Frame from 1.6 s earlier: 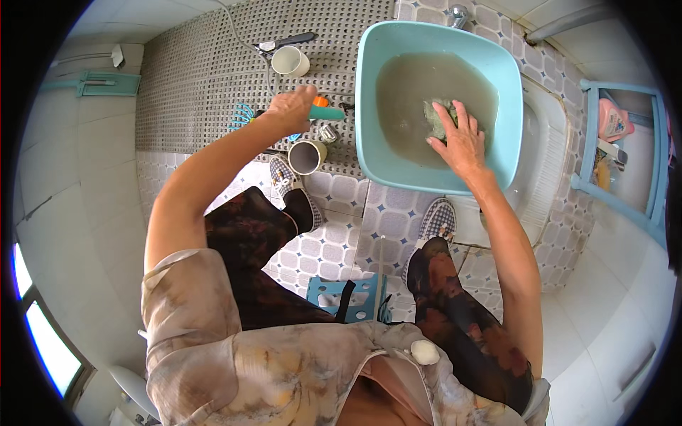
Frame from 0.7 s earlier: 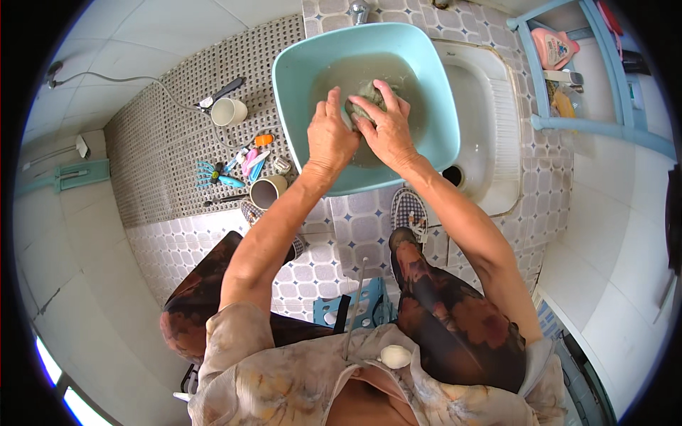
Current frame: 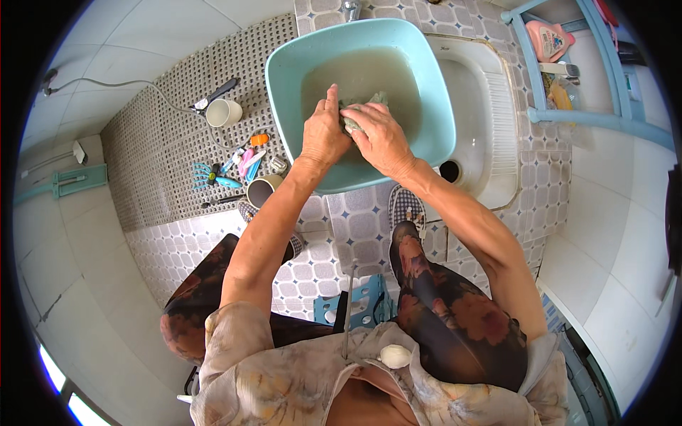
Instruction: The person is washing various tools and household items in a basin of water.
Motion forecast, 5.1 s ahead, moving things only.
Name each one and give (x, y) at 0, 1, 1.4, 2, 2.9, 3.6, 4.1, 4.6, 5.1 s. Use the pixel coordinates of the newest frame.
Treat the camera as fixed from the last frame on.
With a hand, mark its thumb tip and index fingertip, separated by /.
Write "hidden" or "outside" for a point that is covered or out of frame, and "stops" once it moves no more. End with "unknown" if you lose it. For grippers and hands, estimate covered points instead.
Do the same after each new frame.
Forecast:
teal and white callus remover: (343, 111) (331, 111) (344, 124) (341, 124) (346, 110) (363, 109) (363, 110) (362, 113) (380, 129)
green cloth: (363, 113) (383, 109) (359, 109) (371, 116) (365, 116) (384, 132) (380, 138) (381, 124) (389, 108)
left hand: (346, 127)/(330, 86) (327, 128)/(299, 93) (353, 133)/(338, 116) (348, 139)/(335, 121) (352, 130)/(336, 105) (371, 128)/(354, 98) (370, 129)/(354, 101) (372, 136)/(358, 106) (383, 151)/(377, 115)
right hand: (354, 131)/(347, 113) (382, 90)/(383, 84) (345, 108)/(343, 96) (366, 86)/(370, 83) (347, 97)/(359, 90) (376, 80)/(363, 94) (373, 86)/(359, 101) (371, 89)/(361, 92) (377, 92)/(369, 98)

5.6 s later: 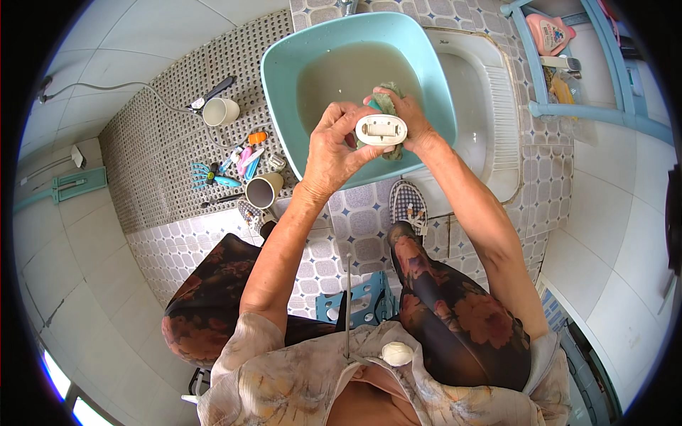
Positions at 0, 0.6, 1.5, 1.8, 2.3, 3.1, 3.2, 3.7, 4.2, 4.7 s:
teal and white callus remover: (380, 125) (340, 101) (321, 107) (328, 101) (320, 93) (330, 97) (331, 98) (321, 103) (311, 89) (307, 101)
green cloth: (388, 104) (379, 138) (380, 122) (359, 111) (348, 136) (350, 110) (349, 115) (363, 141) (383, 119) (351, 127)
left hand: (386, 150)/(375, 114) (337, 97)/(341, 97) (300, 92)/(324, 90) (312, 95)/(327, 87) (295, 90)/(320, 80) (315, 93)/(332, 86) (314, 95)/(332, 89) (297, 97)/(321, 91) (288, 79)/(307, 73) (309, 88)/(309, 83)
right hand: (379, 88)/(367, 102) (370, 97)/(360, 110) (382, 118)/(373, 92) (348, 105)/(352, 79) (344, 139)/(339, 122) (348, 108)/(340, 88) (350, 116)/(340, 98) (361, 144)/(345, 136) (375, 109)/(376, 93) (342, 123)/(345, 102)

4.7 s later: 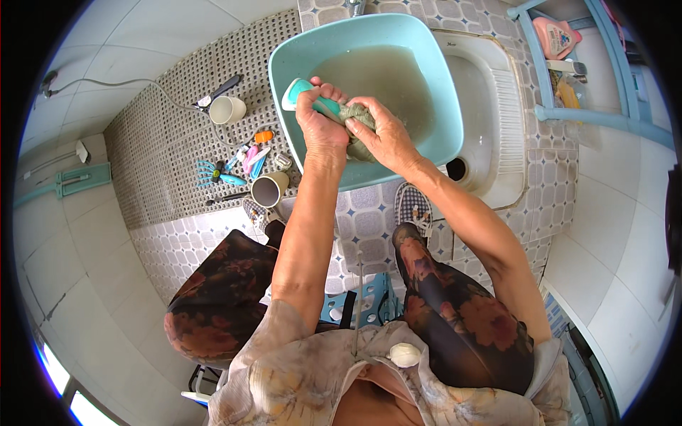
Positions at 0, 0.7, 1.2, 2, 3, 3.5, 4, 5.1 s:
teal and white callus remover: (314, 101) (335, 108) (320, 98) (335, 108) (328, 105) (337, 95) (326, 94) (317, 103)
green cloth: (358, 128) (382, 146) (378, 118) (375, 134) (373, 116) (388, 137) (376, 127) (368, 125)
left hand: (317, 88)/(317, 83) (334, 103)/(336, 90) (311, 77)/(316, 83) (345, 92)/(339, 97) (348, 98)/(336, 83) (364, 90)/(348, 75) (358, 91)/(316, 76) (350, 109)/(325, 90)
right hand: (349, 124)/(353, 103) (371, 108)/(365, 117) (377, 108)/(382, 94) (371, 97)/(382, 94) (379, 115)/(371, 89) (388, 130)/(372, 111) stops

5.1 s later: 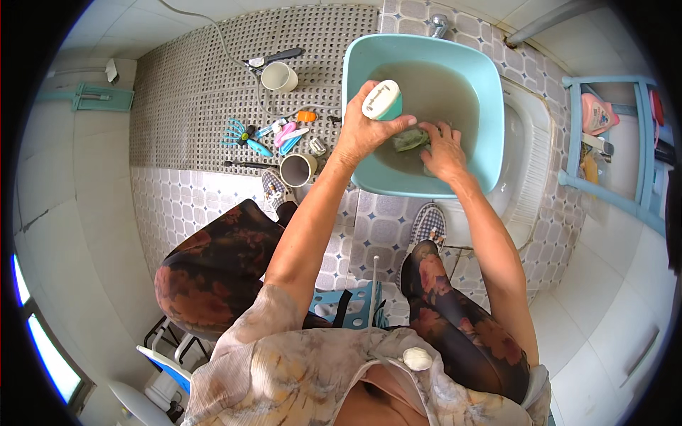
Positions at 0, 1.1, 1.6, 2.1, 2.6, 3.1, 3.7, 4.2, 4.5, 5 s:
teal and white callus remover: (385, 103) (399, 131) (401, 134) (400, 128) (401, 120) (404, 126) (401, 108) (396, 111) (408, 123) (409, 115)
green cloth: (411, 140) (449, 143) (423, 141) (429, 134) (430, 128) (424, 140) (440, 144) (443, 136) (435, 136) (424, 141)
left hand: (415, 120)/(396, 94) (395, 143)/(399, 121) (397, 143)/(399, 128) (389, 130)/(395, 120) (392, 125)/(394, 114) (413, 133)/(409, 116) (406, 124)/(403, 87) (403, 125)/(392, 96) (415, 140)/(407, 114) (402, 101)/(418, 106)
right hand: (426, 154)/(424, 126) (464, 127)/(470, 115) (421, 131)/(419, 123) (421, 133)/(421, 123) (419, 138)/(420, 127) (427, 131)/(430, 109) (444, 143)/(447, 131) (448, 137)/(455, 116) (437, 121)/(440, 106) (429, 138)/(436, 123)

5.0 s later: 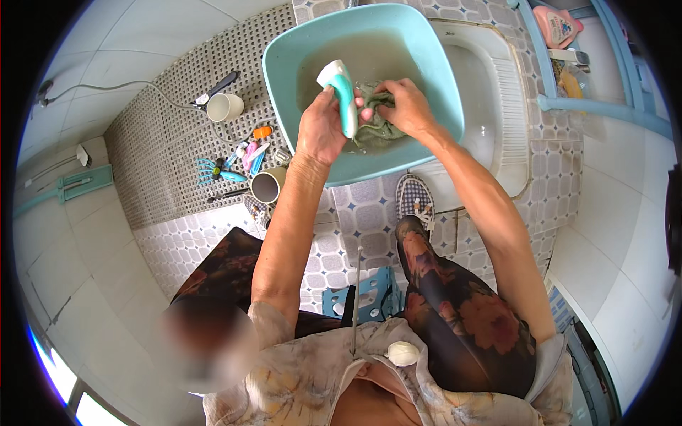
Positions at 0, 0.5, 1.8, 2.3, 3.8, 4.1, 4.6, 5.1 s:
teal and white callus remover: (343, 97) (349, 97) (359, 114) (336, 105) (346, 109) (357, 113) (322, 106) (323, 87)
green cloth: (377, 115) (368, 113) (385, 108) (373, 125) (369, 110) (381, 100) (381, 122) (352, 120)
left hand: (329, 87)/(350, 84) (344, 91)/(349, 81) (347, 102)/(363, 102) (325, 95)/(343, 91) (329, 95)/(356, 114) (337, 93)/(370, 109) (301, 90)/(332, 85) (306, 90)/(330, 84)
right hand: (381, 110)/(383, 92) (357, 109)/(365, 90) (386, 90)/(397, 84) (379, 120)/(376, 104) (365, 84)/(375, 82) (386, 80)/(394, 76) (377, 110)/(378, 96) (343, 121)/(353, 103)

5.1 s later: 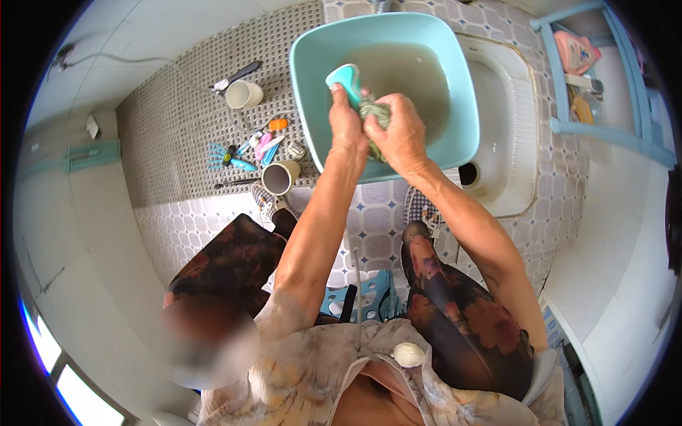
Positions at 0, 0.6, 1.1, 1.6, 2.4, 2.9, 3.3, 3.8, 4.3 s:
teal and white callus remover: (350, 86) (374, 84) (293, 62) (212, 89) (243, 92) stops
green cloth: (375, 121) (400, 130) (404, 129) stops
small orange item: (278, 125) (278, 125) (278, 125) (278, 125) (278, 125) (285, 123) (274, 116) (261, 110) (224, 100)
left hand: (332, 86)/(356, 84) (376, 94)/(362, 73) (285, 72)/(282, 55) (214, 92)/(210, 92) (237, 121)/(232, 119) (283, 132)/(282, 117) (274, 124)/(278, 119) (257, 115)/(269, 113) (225, 105)/(228, 105)
right hand: (367, 121)/(378, 106) (405, 118)/(409, 103) stops

